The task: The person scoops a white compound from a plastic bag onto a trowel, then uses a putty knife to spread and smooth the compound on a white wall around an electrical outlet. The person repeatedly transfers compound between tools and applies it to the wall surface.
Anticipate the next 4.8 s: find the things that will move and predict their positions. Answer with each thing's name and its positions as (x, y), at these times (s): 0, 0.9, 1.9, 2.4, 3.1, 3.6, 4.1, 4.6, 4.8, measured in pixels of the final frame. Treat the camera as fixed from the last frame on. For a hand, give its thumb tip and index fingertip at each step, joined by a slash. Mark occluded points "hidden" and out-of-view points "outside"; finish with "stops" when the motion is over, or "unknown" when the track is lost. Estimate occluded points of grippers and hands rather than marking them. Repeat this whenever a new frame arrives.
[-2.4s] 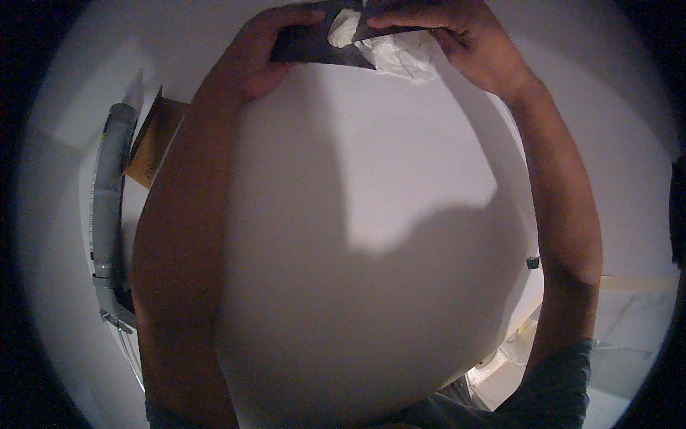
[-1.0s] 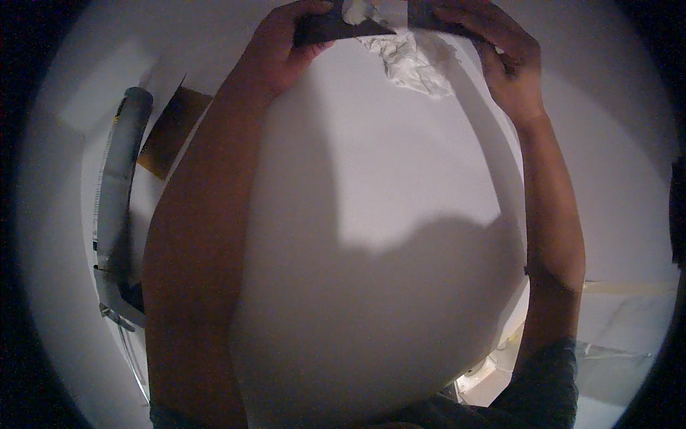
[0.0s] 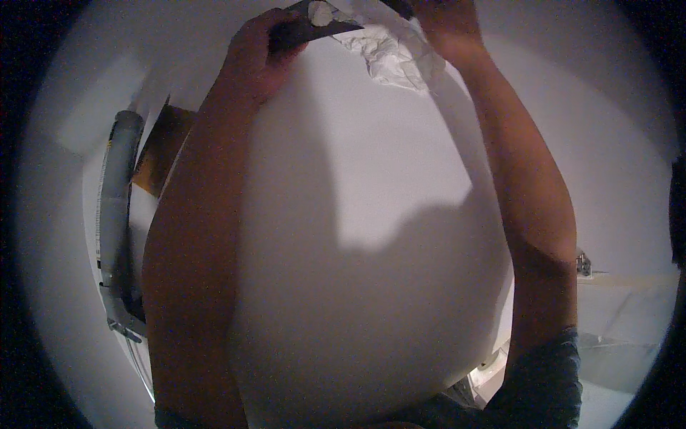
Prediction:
dark metal scraper blade with a lump of white compound: (312, 24) (312, 24) (301, 24) (322, 25) (312, 25) (313, 23) (273, 25) (283, 29) (285, 28)
plain dark metal scraper blade: (399, 6) hidden hidden hidden hidden hidden outside outside outside
left hand: (287, 36)/(294, 17) (287, 10)/(300, 10) (282, 19)/(285, 20) (300, 24)/(308, 9) (292, 14)/(298, 15) (287, 14)/(291, 13) (256, 19)/(263, 20) (266, 21)/(270, 19) (270, 15)/(273, 14)

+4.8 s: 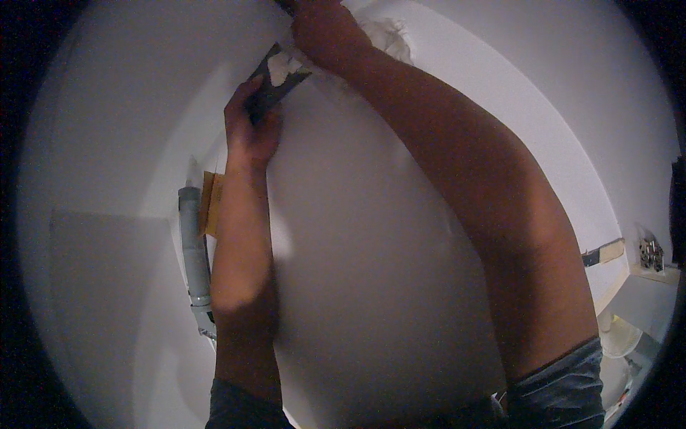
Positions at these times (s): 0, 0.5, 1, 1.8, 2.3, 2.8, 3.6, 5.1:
dark metal scraper blade with a lump of white compound: (274, 80) (271, 84) (267, 85) (252, 88) (246, 89) (252, 85) (269, 71) hidden
plain dark metal scraper blade: (287, 6) (292, 9) (294, 9) outside outside outside (295, 27) hidden
left hand: (255, 79)/(258, 75) (252, 80)/(257, 75) (248, 86)/(252, 81) (234, 93)/(239, 86) (232, 91)/(241, 82) (256, 71)/(266, 58) (243, 69)/(250, 63) (232, 79)/(237, 83)
right hand: (299, 17)/(299, 11) (298, 23)/(300, 16) (302, 23)/(305, 17) outside outside outside (342, 20)/(318, 16) outside

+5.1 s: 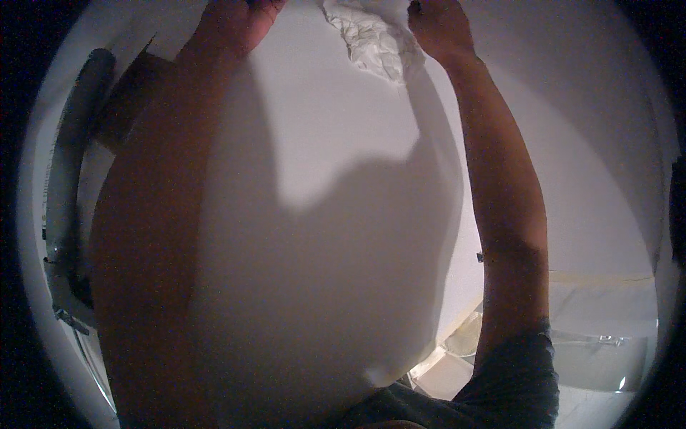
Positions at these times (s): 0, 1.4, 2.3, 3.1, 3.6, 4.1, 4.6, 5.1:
dark metal scraper blade with a lump of white compound: hidden hidden (326, 0) (339, 11) outside hidden hidden hidden
plain dark metal scraper blade: hidden hidden outside (442, 11) hidden hidden hidden hidden
right hand: (416, 4)/outside (394, 6)/outside outside (440, 5)/outside (456, 23)/(436, 4) (418, 13)/outside (409, 9)/outside (411, 22)/outside

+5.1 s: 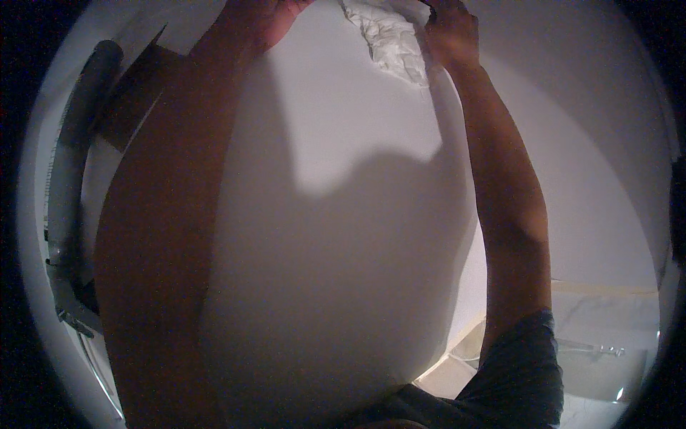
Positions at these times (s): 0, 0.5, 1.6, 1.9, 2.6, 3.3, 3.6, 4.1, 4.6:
dark metal scraper blade with a lump of white compound: hidden hidden outside (354, 2) outside hidden hidden hidden hidden
right hand: (418, 15)/outside (426, 0)/outside (471, 8)/outside outside (445, 1)/outside outside (392, 2)/outside outside (402, 1)/outside

